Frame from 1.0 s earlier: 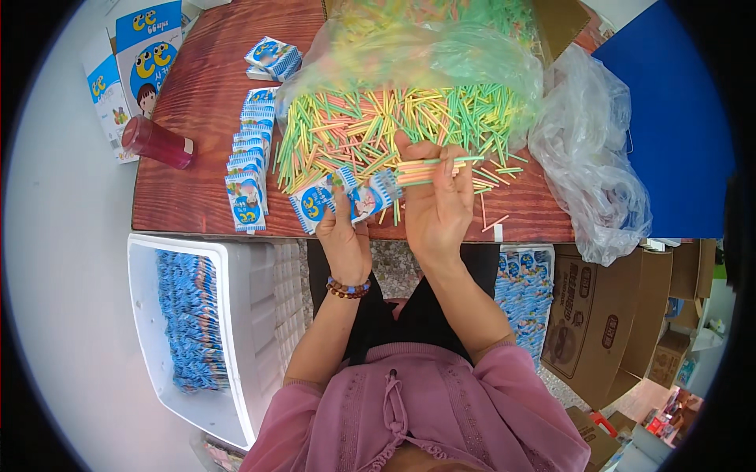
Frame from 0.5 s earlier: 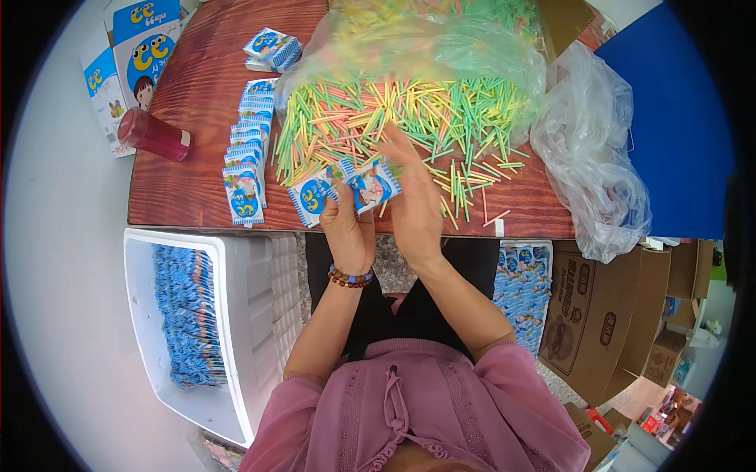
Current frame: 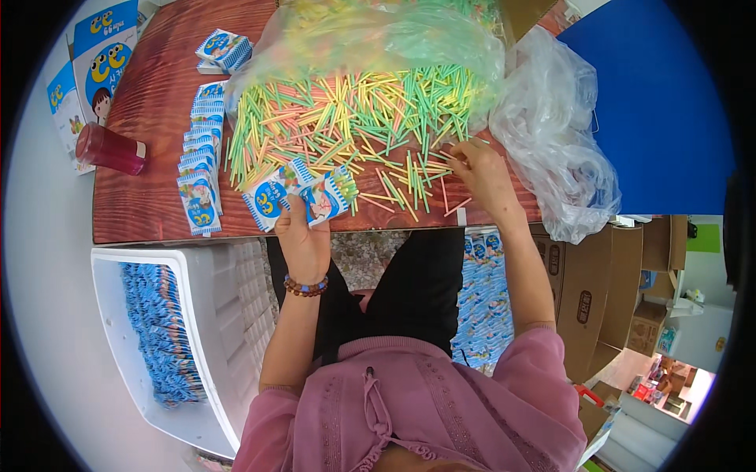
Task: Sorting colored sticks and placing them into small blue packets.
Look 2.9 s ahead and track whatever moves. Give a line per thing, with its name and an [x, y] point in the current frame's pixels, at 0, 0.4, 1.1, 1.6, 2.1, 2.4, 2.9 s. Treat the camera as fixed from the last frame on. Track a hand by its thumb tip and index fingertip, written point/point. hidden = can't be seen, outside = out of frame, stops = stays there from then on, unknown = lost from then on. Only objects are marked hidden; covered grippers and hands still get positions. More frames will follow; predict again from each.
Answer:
small blue packet: [328, 196] [329, 195] [324, 191] [320, 184] [322, 177] [328, 185] [283, 195]
left hand: [293, 198]/[301, 178] [294, 195]/[307, 182] [291, 190]/[305, 177] [298, 196]/[306, 180] [314, 198]/[296, 167] [305, 200]/[291, 172] [288, 200]/[284, 191]
right hand: [457, 160]/[457, 152] [446, 159]/[447, 154] [349, 181]/[345, 169] [340, 196]/[342, 183] [346, 174]/[341, 170] [356, 189]/[349, 182] [298, 185]/[293, 183]

